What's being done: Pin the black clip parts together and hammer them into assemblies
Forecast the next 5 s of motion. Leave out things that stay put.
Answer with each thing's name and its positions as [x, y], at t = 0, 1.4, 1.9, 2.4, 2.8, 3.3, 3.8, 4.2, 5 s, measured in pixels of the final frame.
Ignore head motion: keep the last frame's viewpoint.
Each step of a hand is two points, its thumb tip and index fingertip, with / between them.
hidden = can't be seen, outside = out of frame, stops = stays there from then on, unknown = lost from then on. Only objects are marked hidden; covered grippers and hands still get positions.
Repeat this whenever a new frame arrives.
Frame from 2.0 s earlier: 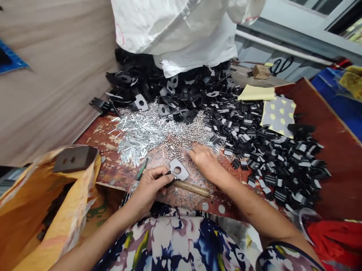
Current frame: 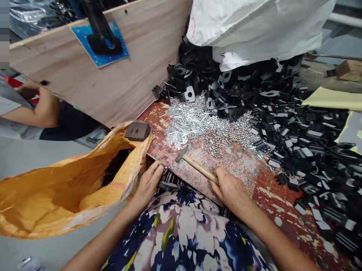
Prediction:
wooden-handled hammer: [197, 166] [209, 173] stops
black clip plate with round hole: hidden hidden [236, 109] [201, 154] [198, 155] [220, 165] [231, 161] [222, 161] [207, 163]
small black clip lever: hidden hidden hidden [280, 149] [245, 163] [250, 157] [230, 168] [222, 169] [204, 168]
right hand: [214, 179]/[216, 178] [235, 133]/[228, 132] [239, 110]/[231, 110] [292, 154]/[282, 147] [253, 168]/[244, 158] [254, 162]/[246, 156] [236, 167]/[227, 161] [223, 172]/[218, 167] [245, 154]/[241, 154]

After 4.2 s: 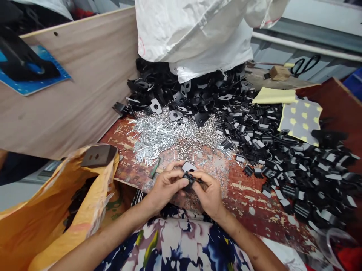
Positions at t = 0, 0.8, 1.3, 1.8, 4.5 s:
black clip plate with round hole: [189, 169] [177, 174] [177, 172] [177, 171] [177, 190]
small black clip lever: [189, 178] [173, 181] [174, 178] [173, 178] [169, 197]
left hand: [189, 180]/[187, 186] [173, 181]/[170, 187] [173, 179]/[169, 185] [173, 179]/[168, 185] [169, 202]/[171, 194]
right hand: [192, 181]/[185, 177] [213, 156]/[210, 156] [216, 156]/[212, 157] [203, 156]/[201, 158] [165, 231]/[168, 221]

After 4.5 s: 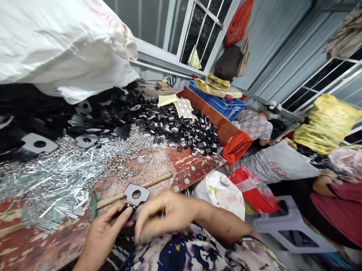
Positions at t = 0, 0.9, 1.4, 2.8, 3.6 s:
black clip plate with round hole: [136, 196] [140, 192] [142, 191] [129, 210] [96, 252]
small black clip lever: [131, 208] [134, 203] [137, 201] [127, 225] [84, 250]
left hand: [134, 208]/[133, 207] [136, 203]/[130, 199] [138, 200]/[134, 205] [127, 217]/[128, 222] [75, 248]/[89, 252]
right hand: [142, 223]/[141, 218] [175, 157]/[174, 159] [183, 156]/[180, 157] [136, 216]/[135, 225] [147, 199]/[134, 195]

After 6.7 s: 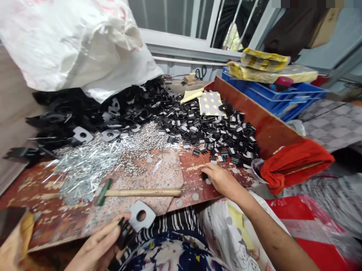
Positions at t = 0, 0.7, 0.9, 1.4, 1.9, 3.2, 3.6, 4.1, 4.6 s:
black clip plate with round hole: hidden [138, 187] [133, 189] [116, 193] [109, 202] [135, 199] [138, 208] [124, 204] [113, 209]
small black clip lever: [205, 175] [138, 196] [133, 199] [114, 205] [102, 212] [127, 208] [126, 218] [112, 219] [100, 225]
right hand: [211, 176]/[202, 175] [148, 189]/[136, 192] [141, 195]/[129, 197] [132, 190]/[117, 193] [153, 149]/[150, 151] [147, 215]/[127, 211] [164, 171]/[159, 173] [149, 164]/[149, 165] [152, 158]/[151, 161]

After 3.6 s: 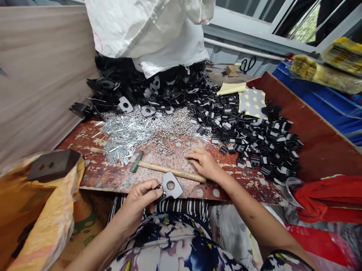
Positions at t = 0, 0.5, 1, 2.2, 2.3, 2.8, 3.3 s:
wooden-handled hammer: [169, 171] [169, 171] [169, 171] [169, 171] [169, 171] [169, 171] [153, 169]
black clip plate with round hole: [171, 186] [160, 178] [152, 179] [150, 164] [149, 165] [140, 177] [105, 211]
small black clip lever: [161, 191] [150, 188] [140, 190] hidden hidden [126, 190] [101, 200]
left hand: [164, 189]/[156, 202] [154, 184]/[148, 196] [143, 184]/[143, 191] [137, 177]/[134, 183] [137, 175]/[133, 180] [129, 198]/[125, 185] [94, 193]/[110, 193]
right hand: [191, 158]/[186, 159] [179, 148]/[178, 149] [181, 143]/[179, 146] [127, 187]/[128, 188] [132, 184]/[135, 187] [131, 195]/[141, 196] [166, 172]/[168, 169]

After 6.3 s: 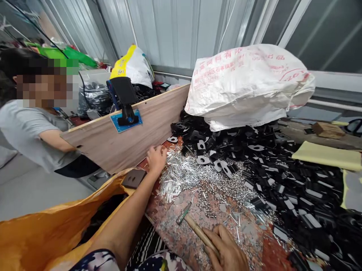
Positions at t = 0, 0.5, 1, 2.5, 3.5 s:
left hand: [167, 149]/[166, 146] [182, 152]/[180, 148] [179, 147]/[176, 142] [211, 149]/[213, 148] [180, 178]/[178, 166]

